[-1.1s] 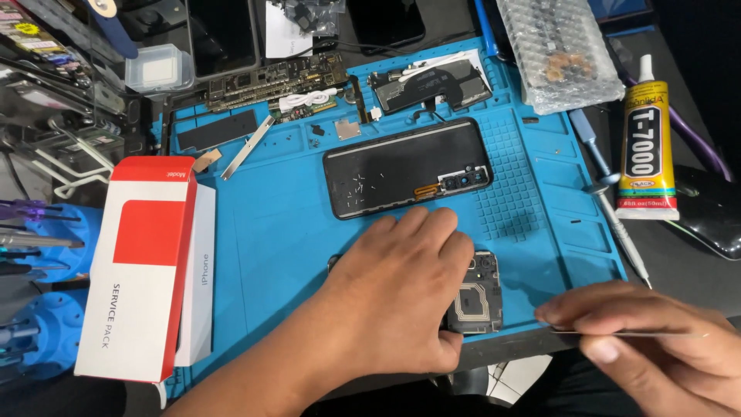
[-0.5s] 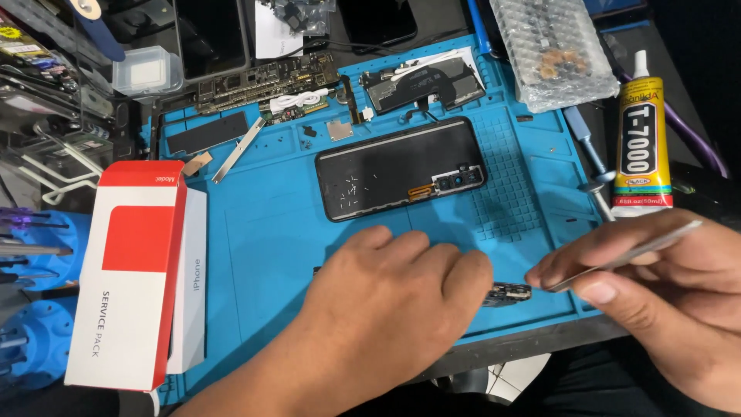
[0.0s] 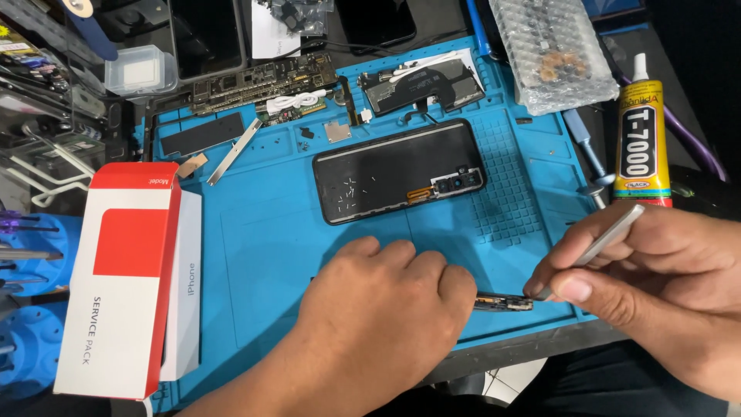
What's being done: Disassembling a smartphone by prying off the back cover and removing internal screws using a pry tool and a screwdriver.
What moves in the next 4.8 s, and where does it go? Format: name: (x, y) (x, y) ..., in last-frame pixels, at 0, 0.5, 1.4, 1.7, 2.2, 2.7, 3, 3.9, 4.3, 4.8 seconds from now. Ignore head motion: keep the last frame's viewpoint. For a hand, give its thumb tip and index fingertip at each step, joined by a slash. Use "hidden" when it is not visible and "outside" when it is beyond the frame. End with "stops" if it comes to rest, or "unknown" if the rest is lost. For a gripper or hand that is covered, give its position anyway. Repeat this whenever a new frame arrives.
opened black smartphone body: (496, 302) (496, 306) (497, 307) (496, 299) (482, 283) (482, 281) (478, 282) (477, 294) stops
flat metal pry tool: (594, 249) (597, 255) (619, 264) (641, 277) (584, 216) (596, 232) (578, 213) (564, 282) (542, 280) (523, 272)
left hand: (426, 288)/(427, 310) (434, 289)/(430, 312) (431, 289)/(428, 314) (427, 276)/(434, 299) (449, 313)/(432, 273) (444, 313)/(457, 255) (445, 322)/(455, 257) (459, 334)/(440, 275) (420, 323)/(445, 254) (421, 324)/(428, 284)
right hand: (563, 287)/(557, 262) (570, 293)/(559, 272) (585, 298)/(575, 287) (591, 297)/(577, 288) (569, 245)/(559, 237) (569, 258)/(571, 243) (552, 240)/(549, 223) (510, 361)/(522, 242) (502, 341)/(507, 241) (500, 352)/(497, 248)

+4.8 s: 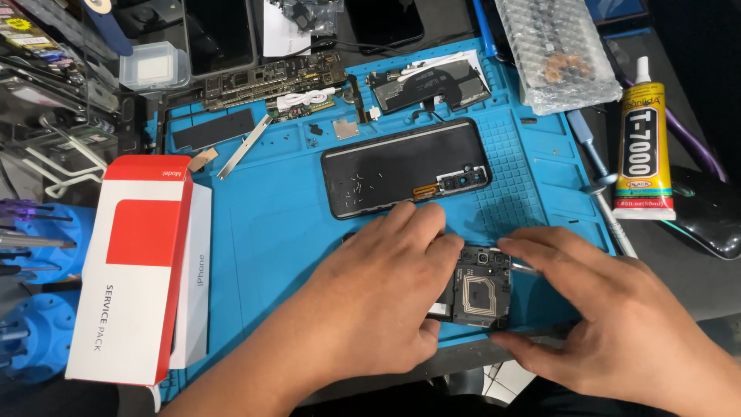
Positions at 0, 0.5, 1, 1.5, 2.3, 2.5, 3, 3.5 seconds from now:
flat metal pry tool: (524, 268) (518, 330) (541, 329) (547, 324) (537, 311) (535, 309) (539, 307) (576, 298)
left hand: (424, 318)/(431, 279) (423, 319)/(434, 275) (421, 316)/(428, 281) (421, 317)/(431, 274) (421, 319)/(437, 271) (421, 320)/(437, 269) (431, 326)/(454, 258) (461, 336)/(456, 258)
right hand: (501, 347)/(499, 245) (495, 330)/(502, 257) (500, 335)/(509, 246) (505, 339)/(513, 245) (496, 338)/(504, 241) (497, 337)/(501, 243) (505, 340)/(502, 243) (545, 336)/(544, 263)

